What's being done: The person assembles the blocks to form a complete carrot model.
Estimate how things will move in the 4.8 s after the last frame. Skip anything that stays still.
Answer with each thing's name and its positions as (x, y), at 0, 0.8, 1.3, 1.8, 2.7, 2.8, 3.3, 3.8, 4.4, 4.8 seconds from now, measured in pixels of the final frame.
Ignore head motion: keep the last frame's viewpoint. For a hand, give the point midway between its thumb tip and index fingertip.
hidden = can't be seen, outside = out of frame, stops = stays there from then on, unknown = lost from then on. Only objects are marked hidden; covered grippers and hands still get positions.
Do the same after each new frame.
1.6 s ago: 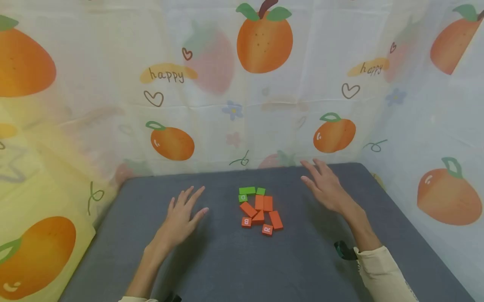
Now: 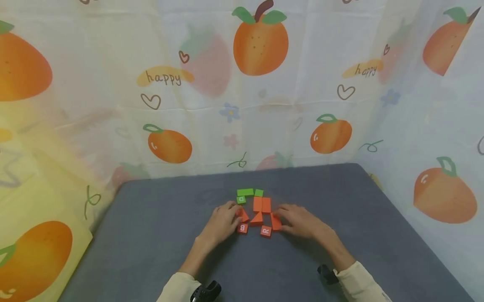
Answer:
orange rectangular block: (243, 215) (234, 224) (239, 256) (244, 260) stops
orange rectangular block: (276, 221) (279, 224) (265, 251) (255, 258) stops
left hand: (239, 215) (234, 220) (239, 254) (246, 258) stops
right hand: (271, 223) (272, 225) (259, 251) (246, 258) (245, 257) (245, 257) (245, 257) (244, 256) (239, 233) (243, 223)

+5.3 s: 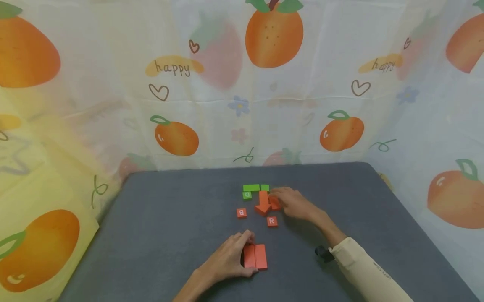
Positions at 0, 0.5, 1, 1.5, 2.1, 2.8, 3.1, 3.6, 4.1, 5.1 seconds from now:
orange rectangular block: (275, 202) (279, 204) (286, 210) (283, 237) (271, 255) stops
left hand: (253, 255) (252, 255) (253, 255) (253, 255) (252, 255) (254, 251) (254, 249) (254, 247) (255, 246) (256, 243)
right hand: (269, 198) (272, 205) (280, 213) (276, 238) (265, 256) (255, 253) (256, 251) stops

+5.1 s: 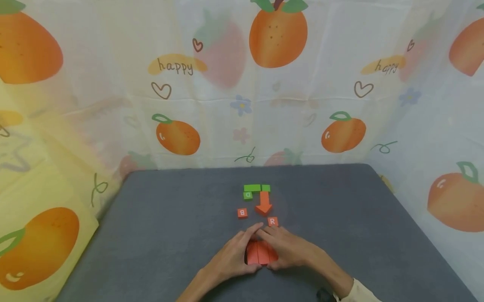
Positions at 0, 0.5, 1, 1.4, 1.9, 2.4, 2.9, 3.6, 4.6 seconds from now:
orange letter B block: (243, 213) (243, 213) (243, 213) (243, 213) (243, 213) (243, 213) (241, 216) (243, 221) (262, 273)
left hand: (257, 243) (257, 244) (258, 244) (256, 250) (252, 259) (250, 258) (251, 259) stops
right hand: (256, 249) (255, 249) (254, 249) (259, 240) (262, 213) (246, 211) (237, 215) (241, 220) (259, 275)

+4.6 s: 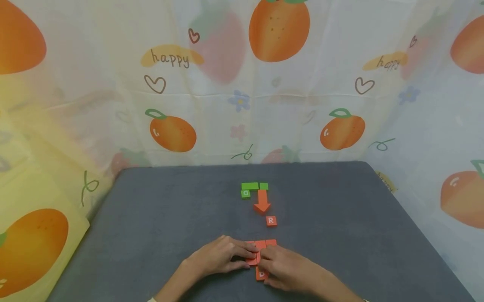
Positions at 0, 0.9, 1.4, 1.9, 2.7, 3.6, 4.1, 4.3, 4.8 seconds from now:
orange letter R block: (271, 221) (271, 221) (271, 221) (271, 221) (274, 223) (279, 238) (275, 270) (272, 272) (270, 271)
right hand: (257, 276) (248, 268) (247, 265) (249, 262) (269, 225) (274, 239) (270, 271) (270, 276) (267, 278)

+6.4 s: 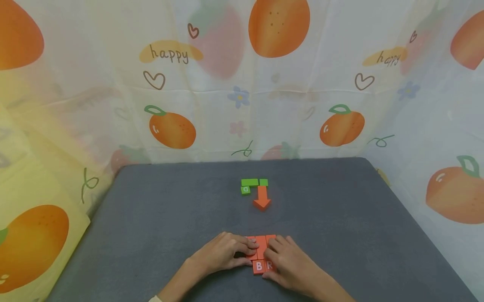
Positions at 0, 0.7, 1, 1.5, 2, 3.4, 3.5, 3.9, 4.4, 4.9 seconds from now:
orange rectangular block: (262, 192) (262, 192) (262, 192) (262, 192) (262, 192) (290, 209) (289, 214) (275, 254) (266, 286) (264, 281)
right hand: (259, 269) (258, 268) (257, 265) (265, 195) (274, 194) (288, 211) (286, 216) (272, 255) (265, 286) (257, 278)

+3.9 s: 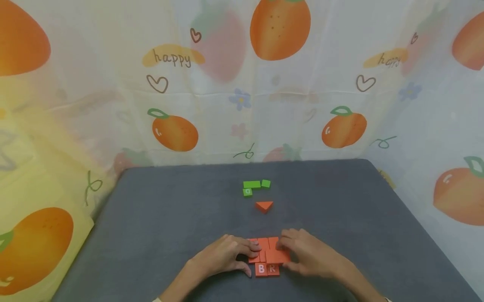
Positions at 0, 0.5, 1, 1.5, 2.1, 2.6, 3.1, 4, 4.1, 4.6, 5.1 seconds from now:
orange rectangular block: (278, 256) (269, 289) (267, 283) stops
orange triangular block: (264, 206) (264, 206) (264, 206) (264, 206) (264, 206) (264, 206) (264, 206) (265, 206) (264, 206) (265, 208) (271, 215)
right hand: (274, 257) (267, 290) (260, 281) (261, 281) (261, 276) (265, 280) (265, 281) (262, 204) (259, 204) (261, 209) (265, 219)

